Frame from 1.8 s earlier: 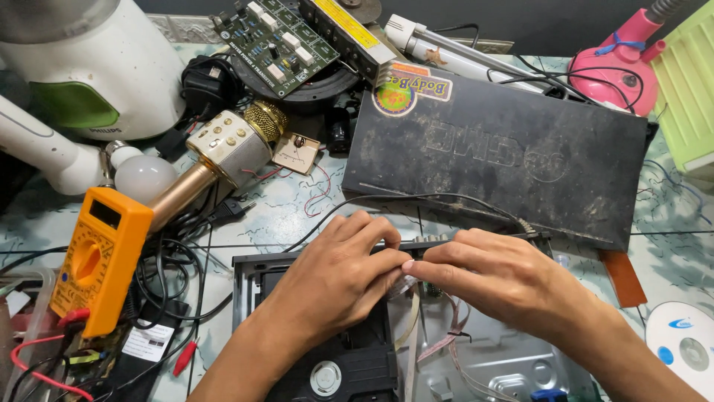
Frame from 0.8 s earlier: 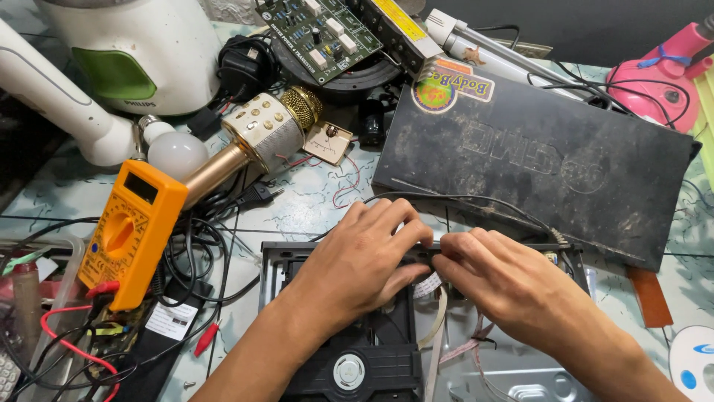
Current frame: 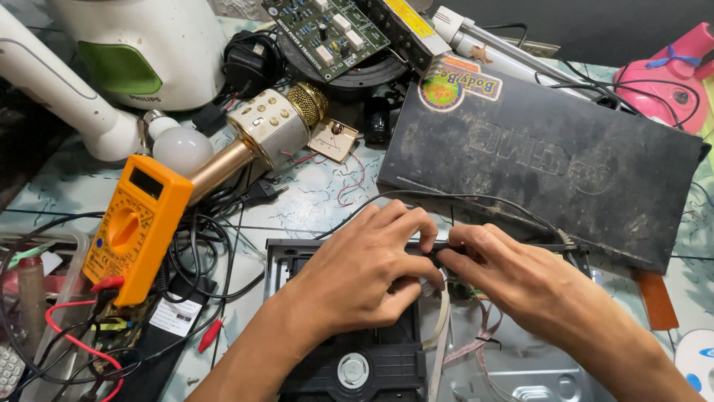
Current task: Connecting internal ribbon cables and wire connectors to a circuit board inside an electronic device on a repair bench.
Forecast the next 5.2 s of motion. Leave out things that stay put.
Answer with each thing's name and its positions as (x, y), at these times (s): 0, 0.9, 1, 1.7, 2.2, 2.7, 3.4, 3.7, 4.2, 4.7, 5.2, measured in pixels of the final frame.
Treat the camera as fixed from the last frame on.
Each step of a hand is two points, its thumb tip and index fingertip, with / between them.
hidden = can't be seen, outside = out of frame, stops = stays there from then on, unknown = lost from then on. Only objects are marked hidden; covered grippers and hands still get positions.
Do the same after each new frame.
right hand: (478, 267)/(444, 254) (464, 277)/(435, 256) (468, 274)/(436, 259) (474, 280)/(434, 256) (472, 283)/(445, 255) (483, 271)/(441, 258) (465, 280)/(434, 259) (451, 274)/(452, 257) (471, 285)/(445, 262) (474, 278)/(443, 256) (462, 280)/(438, 258)

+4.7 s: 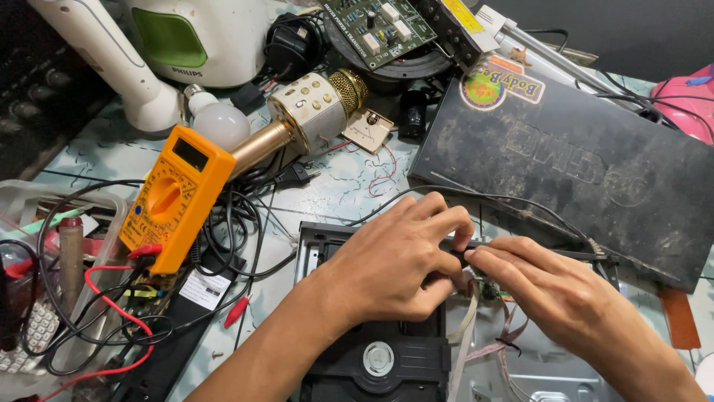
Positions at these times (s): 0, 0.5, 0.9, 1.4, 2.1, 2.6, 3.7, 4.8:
right hand: (505, 278)/(475, 254) (493, 280)/(470, 256) (495, 283)/(474, 262) (491, 275)/(479, 263) (516, 272)/(476, 257) (494, 271)/(472, 257) (494, 278)/(474, 263) (533, 272)/(523, 262)

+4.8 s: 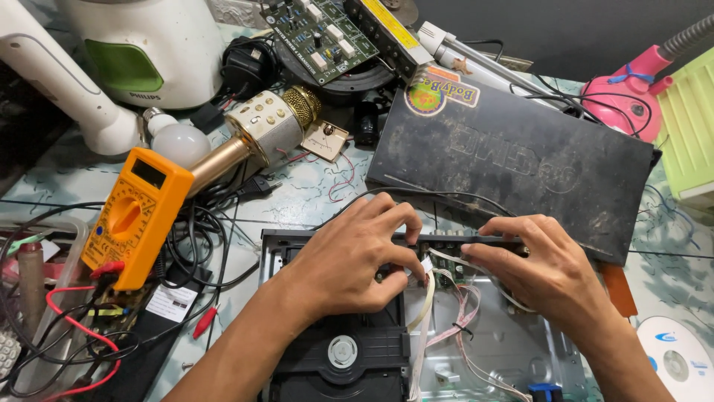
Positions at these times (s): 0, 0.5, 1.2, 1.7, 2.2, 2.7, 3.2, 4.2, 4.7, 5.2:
thin white and red wire with connector: (455, 259) (460, 253) (459, 260) (465, 269) (457, 276) stops
left hand: (407, 273)/(422, 284) (406, 272)/(423, 282) (411, 281)/(420, 276) (413, 289)/(451, 272) (415, 288)/(438, 282) stops
right hand: (480, 258)/(469, 250) (495, 260)/(494, 252) (489, 264)/(474, 250) (488, 262)/(473, 247) (482, 267)/(472, 254) (480, 266)/(472, 248) (480, 271)/(472, 248) (476, 274)/(470, 255) (500, 272)/(471, 256) (475, 271)/(471, 257)

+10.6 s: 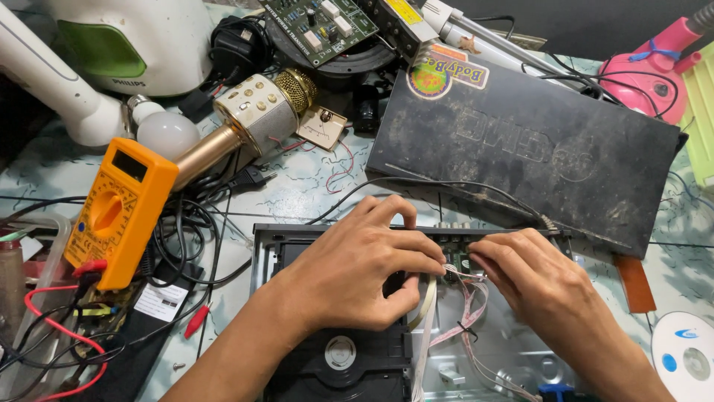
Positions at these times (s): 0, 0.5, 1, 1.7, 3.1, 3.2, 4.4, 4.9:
right hand: (474, 267)/(474, 250) (498, 261)/(473, 248) (477, 264)/(476, 253) (499, 265)/(476, 251) (493, 267)/(473, 248) (492, 260)/(472, 249) (477, 263)/(473, 253) (488, 267)/(482, 246)

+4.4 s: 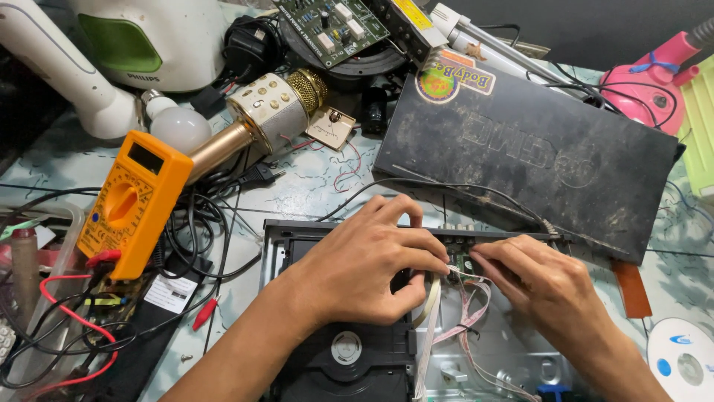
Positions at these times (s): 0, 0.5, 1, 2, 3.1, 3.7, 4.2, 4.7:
right hand: (480, 264)/(476, 254) (491, 268)/(486, 248) (477, 294)/(486, 285) (502, 297)/(486, 286) (491, 315)/(464, 330) (564, 248)/(570, 251) (555, 265)/(566, 264) (551, 279)/(550, 270)

